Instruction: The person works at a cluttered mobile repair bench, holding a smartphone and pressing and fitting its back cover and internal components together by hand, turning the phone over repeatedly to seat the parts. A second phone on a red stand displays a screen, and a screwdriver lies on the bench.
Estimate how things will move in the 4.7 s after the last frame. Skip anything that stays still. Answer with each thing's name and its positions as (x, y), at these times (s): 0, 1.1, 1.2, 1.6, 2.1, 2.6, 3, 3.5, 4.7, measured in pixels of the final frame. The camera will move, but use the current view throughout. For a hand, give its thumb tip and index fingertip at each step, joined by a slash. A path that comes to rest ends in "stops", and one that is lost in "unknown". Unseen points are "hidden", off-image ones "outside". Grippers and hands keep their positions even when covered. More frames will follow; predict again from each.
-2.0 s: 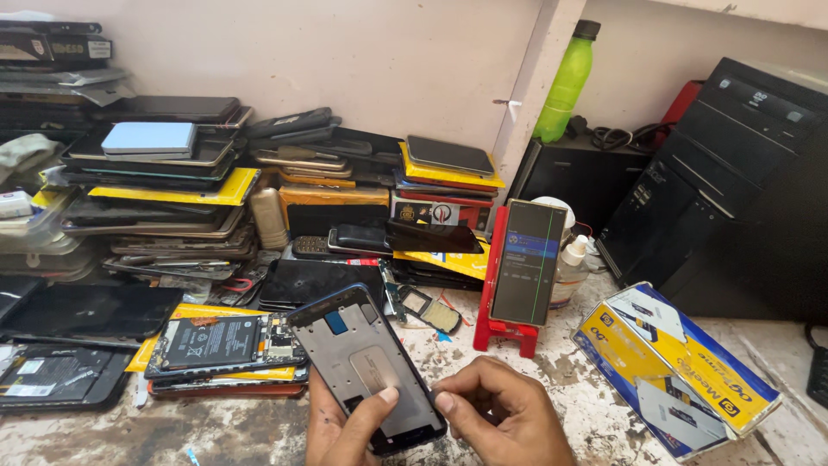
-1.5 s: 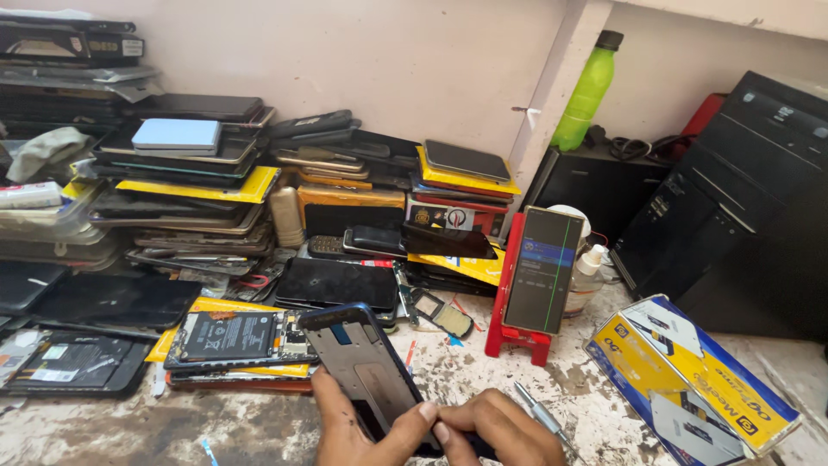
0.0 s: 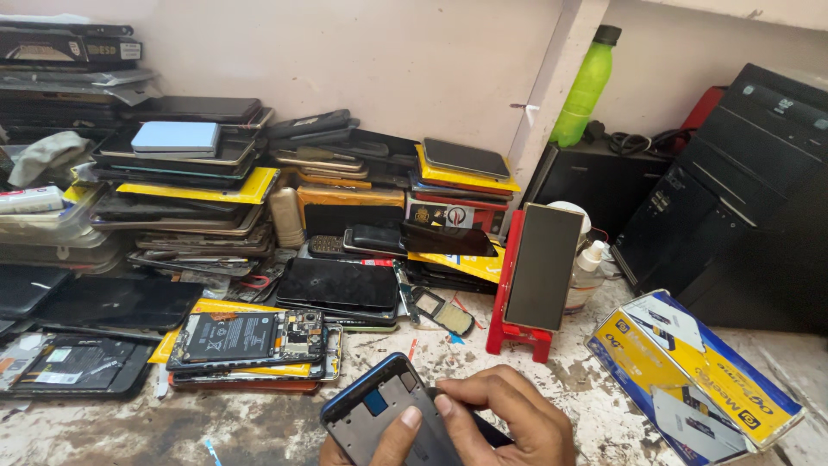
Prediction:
blue smartphone body without screen: (399, 434) (398, 440) (396, 440) (396, 443) (390, 446) (345, 403) (368, 404) (364, 396) (383, 401)
thin flat metal pry tool: (485, 426) (472, 433) (472, 426) (473, 441) (475, 462) (480, 389) (441, 402) (448, 409) (448, 409)
left hand: (408, 414)/(392, 382) (410, 425)/(393, 387) (409, 426)/(395, 387) (411, 435)/(398, 389) (402, 440)/(408, 397) (320, 363)/(301, 343) (334, 352)/(326, 335) (328, 342)/(325, 325) (416, 459)/(362, 341)
right hand: (446, 403)/(446, 385) (439, 408)/(438, 394) (437, 407)/(437, 397) (441, 408)/(443, 409) (436, 412)/(440, 414) (451, 387)/(450, 377) (441, 407)/(437, 390) (451, 435)/(439, 425) outside/(438, 429)

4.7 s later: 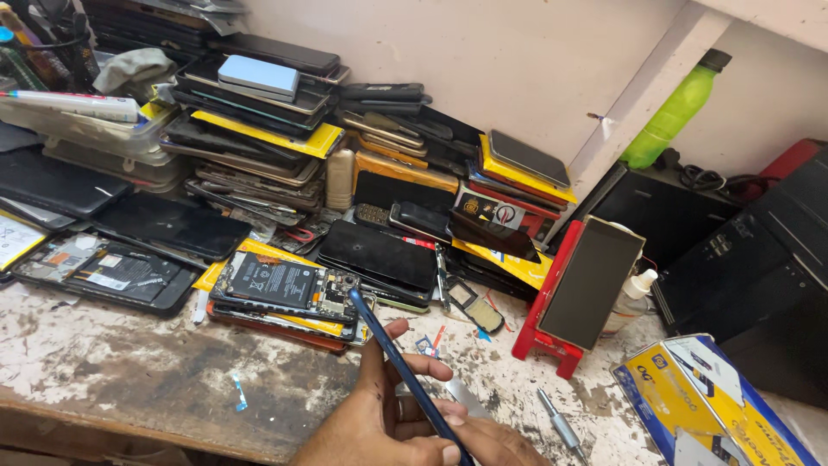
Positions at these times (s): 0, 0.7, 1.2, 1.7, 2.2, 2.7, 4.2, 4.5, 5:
blue smartphone body without screen: (409, 379) (392, 360) (396, 362) (405, 359) (386, 351) (406, 387) (418, 380) stops
left hand: (443, 442)/(400, 316) (419, 381)/(395, 327) (421, 371)/(402, 334) (440, 372)/(418, 329) (391, 345)/(404, 322) (382, 340)/(397, 359) (407, 340)/(419, 340) (413, 349)/(408, 344) (420, 353)/(402, 339)
right hand: (461, 460)/(454, 420) (468, 443)/(455, 406) (483, 413)/(476, 387) (488, 413)/(483, 391) (468, 414)/(475, 380) (484, 421)/(480, 397) (509, 411)/(516, 407) (495, 423)/(510, 400) (491, 427)/(515, 409)

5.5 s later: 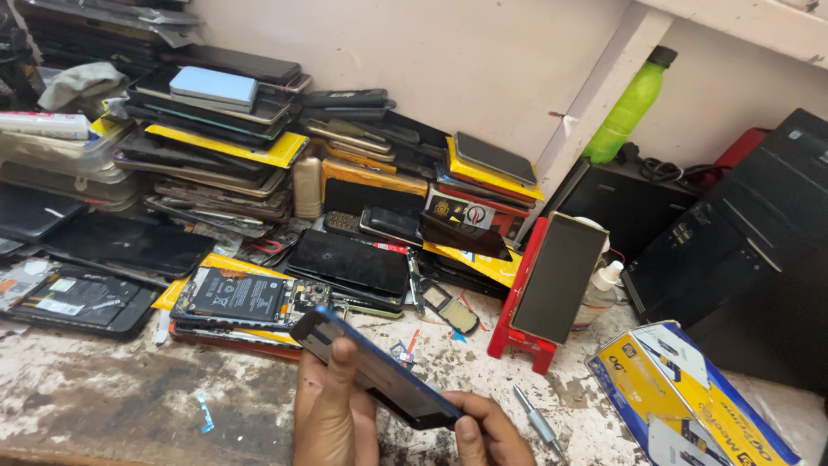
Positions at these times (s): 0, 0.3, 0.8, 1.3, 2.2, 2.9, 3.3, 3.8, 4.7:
blue smartphone body without screen: (374, 369) (375, 382) (366, 382) (384, 384) (386, 388) (368, 381) (374, 374) (366, 373) (378, 366)
left hand: (348, 352)/(344, 323) (342, 340)/(345, 316) (341, 342)/(339, 316) (379, 346)/(376, 328) (387, 340)/(385, 331) (322, 307)/(350, 306) (310, 305)/(340, 301) (298, 304)/(335, 306) (426, 394)/(368, 325)
right hand: (464, 413)/(454, 398) (465, 423)/(451, 412) (447, 424)/(438, 401) (418, 347)/(404, 338) (428, 347)/(404, 347) (428, 394)/(410, 373) (446, 442)/(426, 401) (441, 443)/(422, 403) (473, 428)/(452, 392)

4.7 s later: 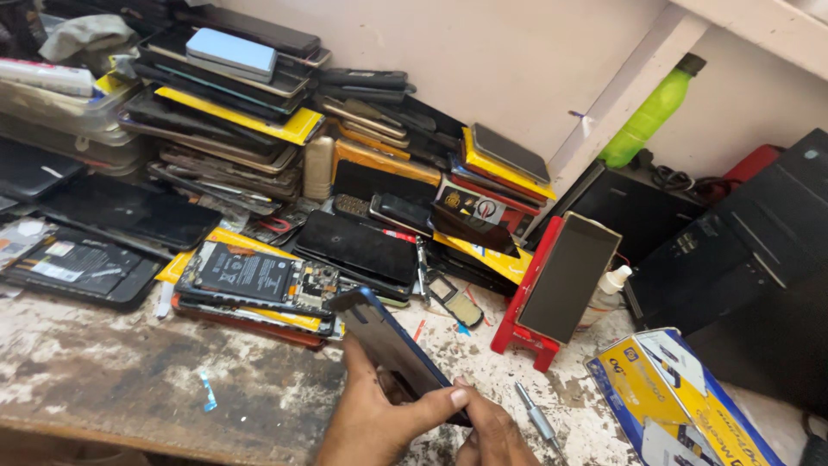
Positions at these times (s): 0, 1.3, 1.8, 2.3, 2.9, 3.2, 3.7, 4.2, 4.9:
blue smartphone body without screen: (396, 357) (387, 351) (374, 356) (385, 359) (388, 368) (382, 362) (391, 382) (372, 353) (374, 362)
thin flat metal pry tool: hidden hidden (447, 392) (485, 384) (471, 377) (457, 379) (471, 389) (484, 400) (479, 412)
left hand: (452, 389)/(389, 315) (420, 385)/(381, 316) (374, 343)/(369, 311) (393, 349)/(385, 319) (401, 362)/(389, 330) (401, 366)/(392, 334) (390, 371)/(385, 338) (367, 339)/(359, 307) (371, 352)/(356, 312)
right hand: (484, 424)/(468, 387) (460, 424)/(457, 389) (438, 400)/(448, 374) (456, 362)/(462, 351) (444, 362)/(451, 348) (441, 359)/(448, 351) (442, 373)/(446, 371) (451, 381)/(456, 375) (444, 389)/(448, 385)

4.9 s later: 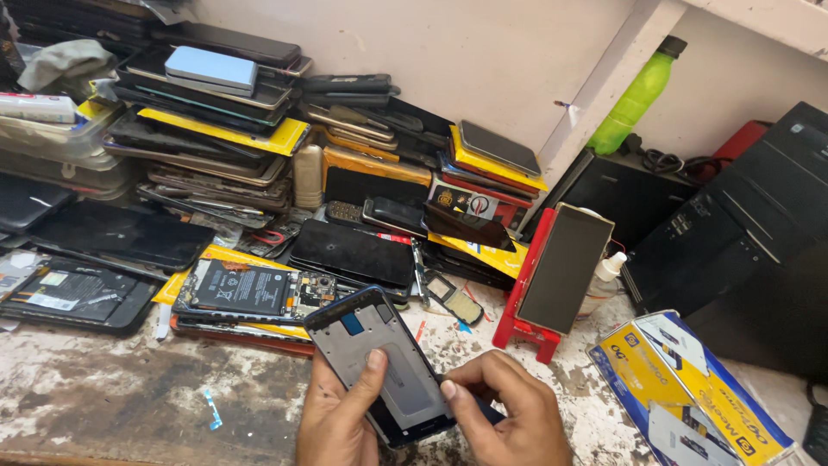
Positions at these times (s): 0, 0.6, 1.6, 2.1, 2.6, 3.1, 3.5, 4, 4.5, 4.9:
blue smartphone body without screen: (380, 366) (352, 365) (376, 364) (372, 363) (354, 361) (362, 371) (365, 372) (371, 385) (372, 409) (366, 393)
thin flat metal pry tool: (488, 410) (461, 427) (497, 403) stops
left hand: (377, 357)/(359, 318) (387, 363)/(320, 325) (374, 349)/(364, 317) (375, 353)/(349, 309) (361, 343)/(352, 309) (393, 370)/(373, 335) (386, 363)/(367, 331) (395, 406)/(372, 353) (391, 420)/(358, 392) (389, 417)/(367, 373)
right hand: (451, 388)/(456, 384) (442, 409)/(446, 400) (443, 426)/(432, 390) (437, 420)/(444, 417) (432, 415)/(456, 389) (434, 412)/(456, 399) (428, 418)/(454, 406) (431, 425)/(472, 415) (439, 438)/(486, 441) (428, 439)/(476, 434)

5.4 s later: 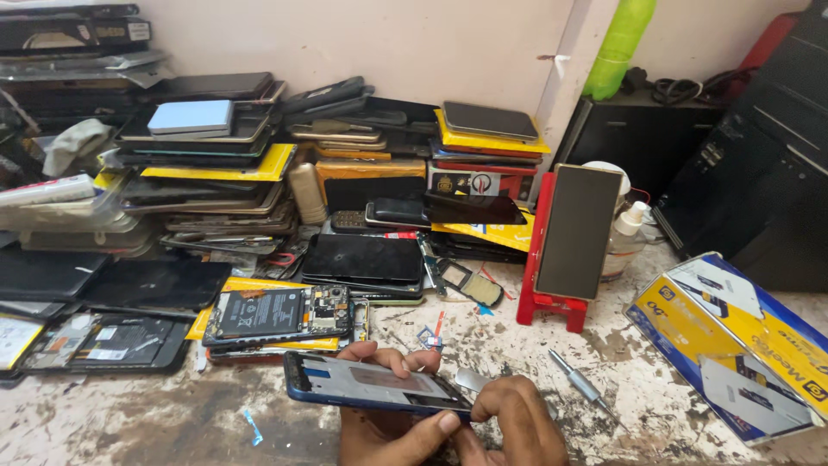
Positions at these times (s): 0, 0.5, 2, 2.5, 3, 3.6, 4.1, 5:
blue smartphone body without screen: (379, 388) (370, 386) (357, 417) (361, 420) (365, 419) (365, 418) (376, 431) (372, 396)
left hand: (442, 419)/(374, 347) (425, 413)/(374, 355) (325, 449)/(373, 370) (332, 450)/(378, 373) (346, 451)/(383, 384) (343, 456)/(387, 380) outside/(404, 395) (382, 436)/(378, 342)
right hand: (455, 420)/(481, 414) (448, 422)/(471, 408) (407, 451)/(409, 443) (407, 453)/(412, 446) (400, 450)/(407, 453) (405, 457)/(416, 451) outside (416, 454)/(428, 445)

